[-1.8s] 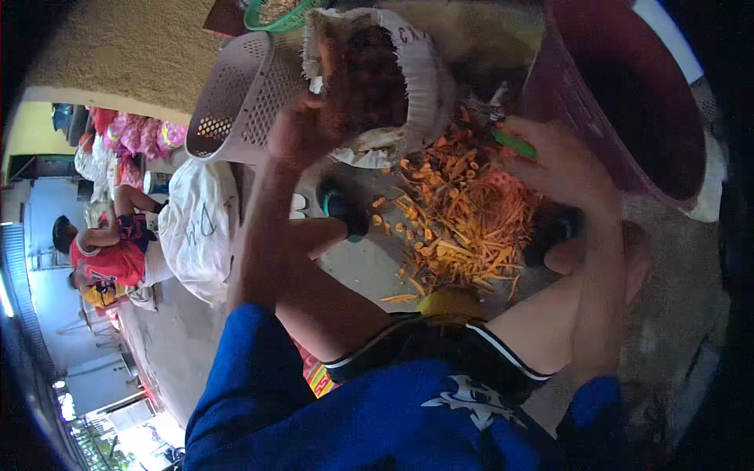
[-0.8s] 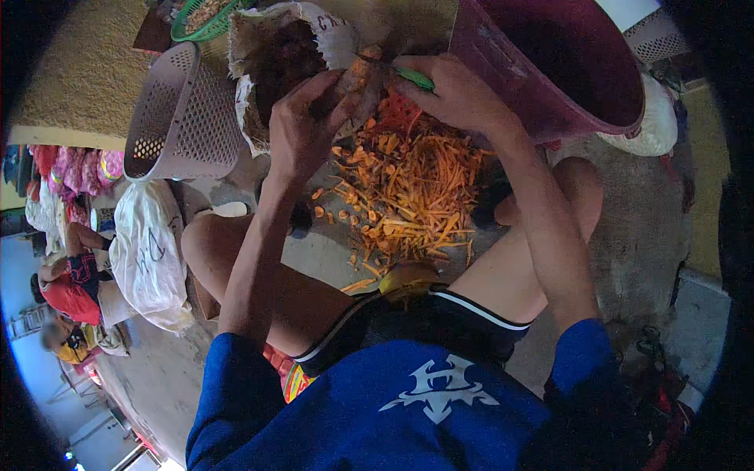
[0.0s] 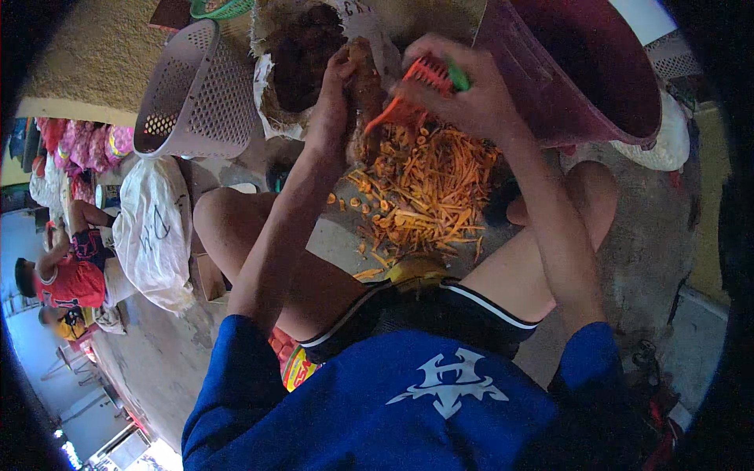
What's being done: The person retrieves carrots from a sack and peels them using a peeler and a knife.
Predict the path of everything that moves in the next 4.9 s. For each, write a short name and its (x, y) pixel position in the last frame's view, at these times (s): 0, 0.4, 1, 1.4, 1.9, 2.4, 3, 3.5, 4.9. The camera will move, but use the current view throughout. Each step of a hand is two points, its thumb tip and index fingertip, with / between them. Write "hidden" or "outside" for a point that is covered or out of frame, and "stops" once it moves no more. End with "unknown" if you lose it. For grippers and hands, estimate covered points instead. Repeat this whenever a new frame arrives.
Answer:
long carrot: (365, 100) (375, 105) (373, 112) (372, 98) (370, 104) (374, 116) (357, 112) (359, 126) (371, 126)
orange plastic peeler: (410, 92) (398, 116) (384, 117) (391, 108) (383, 114) (432, 46) (381, 116) (383, 100) (430, 48)
green-handled knife: (455, 75) (443, 103) (427, 89) (439, 82) (430, 91) (482, 29) (414, 108) (432, 87) (469, 37)
left hand: (348, 60)/(363, 48) (358, 69)/(369, 64) (375, 68)/(379, 64) (365, 63)/(372, 55) (367, 61)/(370, 48) (372, 66)/(385, 58) (357, 61)/(381, 56) (360, 66)/(381, 65) (372, 76)/(395, 81)
right hand: (406, 84)/(417, 61) (395, 129)/(395, 80) (381, 119)/(385, 76) (384, 112)/(390, 71) (388, 115)/(390, 72) (421, 49)/(435, 26) (388, 96)/(396, 65) (396, 94)/(402, 58) (422, 54)/(432, 31)

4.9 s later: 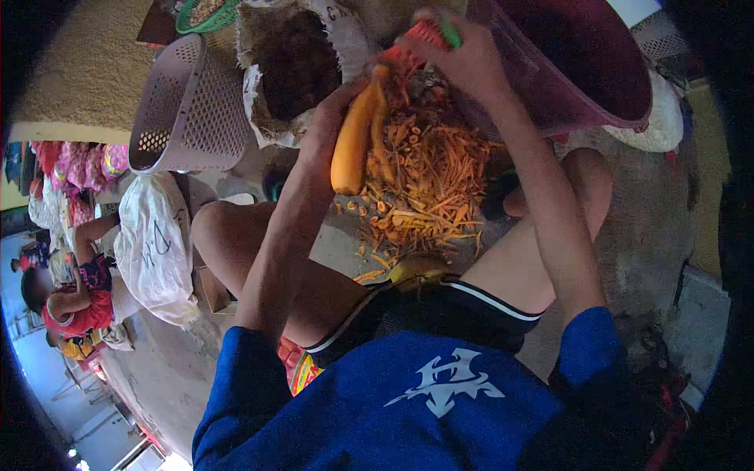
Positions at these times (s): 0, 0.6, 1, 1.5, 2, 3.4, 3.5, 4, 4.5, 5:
long carrot: (357, 130) (356, 121) (352, 124) (370, 91) (370, 99) (365, 98) (369, 93) (365, 42) (365, 65) (352, 82)
orange plastic peeler: (410, 47) (415, 51) (423, 33) (388, 88) (389, 95) (378, 115) (378, 112) (417, 43) (413, 65) (378, 100)
green-handled knife: (449, 32) (455, 41) (476, 20) (433, 66) (434, 69) (427, 90) (427, 85) (481, 27) (472, 54) (429, 72)
left hand: (354, 79)/(379, 83) (349, 78)/(366, 77) (338, 78)/(360, 76) (353, 72)/(382, 73) (363, 71)/(388, 73) (353, 82)/(379, 80) (352, 83)/(376, 83) (383, 97)/(379, 76) (346, 56)/(373, 68) (342, 60)/(361, 48)
right hand: (403, 54)/(411, 30) (396, 63)/(408, 39) (413, 29)/(432, 14) (387, 88)/(388, 47) (395, 83)/(398, 50) (384, 107)/(387, 70) (384, 107)/(385, 70) (409, 36)/(421, 9) (408, 70)/(415, 31) (378, 107)/(373, 59)

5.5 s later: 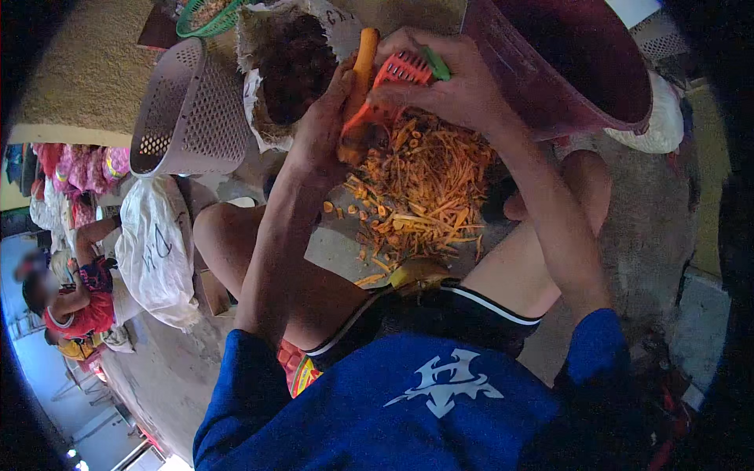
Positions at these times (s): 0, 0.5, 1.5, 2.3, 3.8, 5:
long carrot: (359, 88) (367, 84) (371, 101) (369, 113) (370, 94) (379, 114)
orange plastic peeler: (386, 91) (378, 98) (413, 55) (449, 9) (384, 111) (450, 15)
green-handled knife: (431, 61) (426, 70) (463, 45) outside (439, 99) (513, 11)
left hand: (346, 72)/(373, 63) (351, 70)/(384, 75) (361, 74)/(387, 63) (363, 89)/(379, 78) (360, 78)/(381, 69) (370, 86)/(382, 72)
right hand: (379, 100)/(384, 62) (382, 99)/(379, 54) (420, 45)/(431, 20) outside (390, 98)/(391, 62) (443, 15)/outside

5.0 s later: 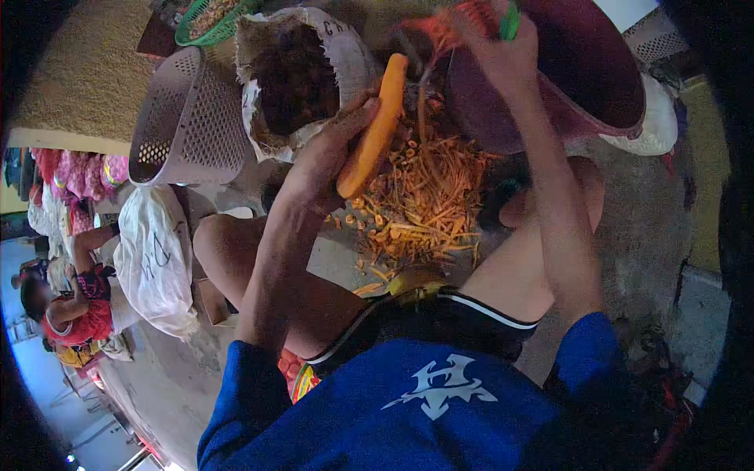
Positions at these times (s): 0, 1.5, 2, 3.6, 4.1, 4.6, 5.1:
long carrot: (378, 127) (386, 128) (365, 118) (332, 84) (356, 100) (342, 87) (358, 96)
orange plastic peeler: (448, 28) (450, 44) (384, 149) (427, 102) (394, 123) (409, 108) (403, 118)
green-handled knife: (509, 24) (511, 31) (431, 175) (434, 74) (396, 96) (412, 81) (403, 75)
left hand: (370, 100)/(381, 85) (382, 106)/(388, 87) (355, 92)/(374, 86) (330, 80)/(335, 70) (370, 122)/(357, 93) (347, 91)/(337, 78) (361, 106)/(352, 101)
right hand: (441, 29)/(453, 7) (456, 17)/(471, 8) (389, 149)/(386, 104) (421, 91)/(427, 61) (396, 103)/(397, 87) (413, 106)/(416, 83) (411, 100)/(415, 82)

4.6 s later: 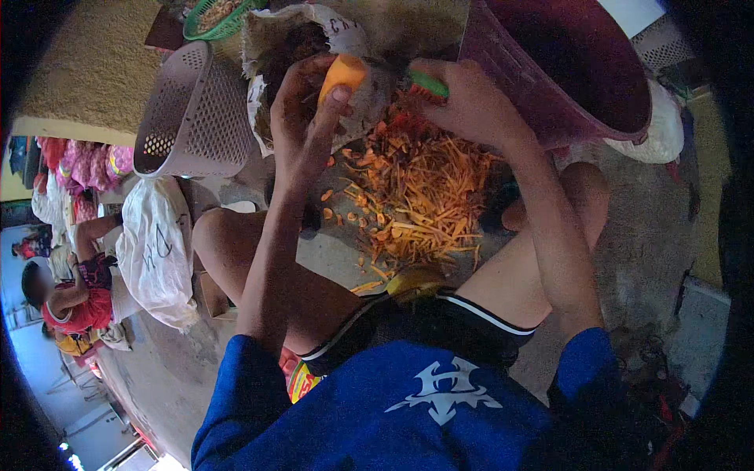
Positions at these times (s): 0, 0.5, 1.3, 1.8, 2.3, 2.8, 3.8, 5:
long carrot: (342, 82) (357, 92) (556, 14) hidden hidden hidden hidden hidden
short thick carrot: hidden hidden hidden hidden hidden hidden (370, 52) (343, 96)
orange plastic peeler: (411, 106) (405, 115) (435, 136) (480, 134) (477, 138) (466, 138) (417, 101) (445, 105)
green-handled knife: (415, 79) (406, 73) (424, 109) (475, 107) (479, 117) (466, 126) (421, 64) (453, 70)
left hand: (346, 86)/(338, 74) (360, 102)/(352, 97) outside (370, 34)/(358, 41) (352, 55)/(352, 42) (346, 47)/(343, 41) (374, 55)/(367, 46) (331, 75)/(345, 56)
right hand: (414, 104)/(419, 81) (414, 98)/(418, 80) (439, 135)/(446, 111) (473, 123)/(483, 104) (479, 132)/(484, 108) (475, 136)/(479, 112) (420, 83)/(422, 59) (445, 86)/(454, 74)

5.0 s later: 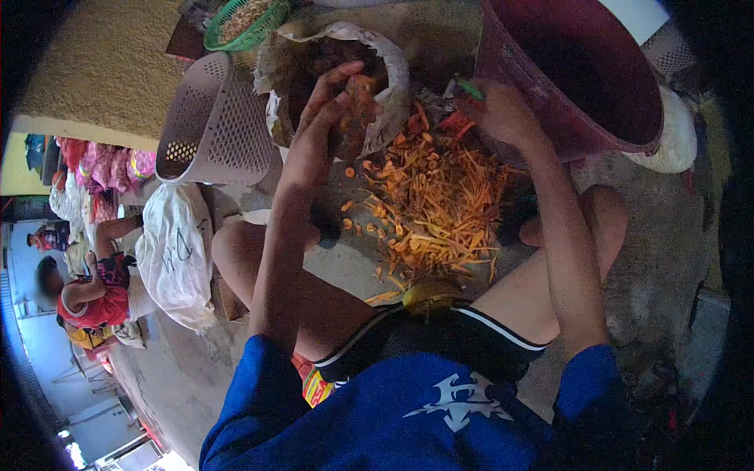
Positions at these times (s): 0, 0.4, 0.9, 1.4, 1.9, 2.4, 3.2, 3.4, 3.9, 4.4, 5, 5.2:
short thick carrot: (357, 114) (374, 126) (387, 144) (377, 145) (379, 150) (384, 141) (381, 145) (380, 139) (380, 139) (382, 144) (374, 132) (377, 143)
orange plastic peeler: (457, 120) (404, 124) (446, 62) (425, 88) (403, 116) (447, 61) (421, 97) (456, 51) (437, 62) (441, 64) (395, 133) (412, 94)
green-handled knife: (464, 85) (451, 104) (483, 44) (468, 72) (439, 102) (488, 47) (457, 75) (499, 41) (481, 49) (487, 48) (438, 100) (455, 74)
left hand: (345, 95)/(358, 76) (364, 94)/(382, 91) (377, 102)/(398, 105) (364, 108)/(388, 107) (373, 103)/(398, 107) (376, 107)/(396, 108) (371, 102)/(390, 104) (366, 101)/(387, 106) (372, 97)/(394, 101) (373, 105)/(392, 104) (366, 97)/(392, 99) (370, 98)/(396, 100)
right hand: (457, 101)/(465, 89) (402, 122)/(412, 84) (432, 66)/(447, 41) (422, 82)/(434, 60) (409, 114)/(413, 80) (437, 62)/(452, 35) (424, 71)/(437, 39) (442, 46)/(461, 17) (425, 61)/(439, 28) (437, 55)/(452, 29) (391, 132)/(397, 92) (399, 106)/(406, 61)

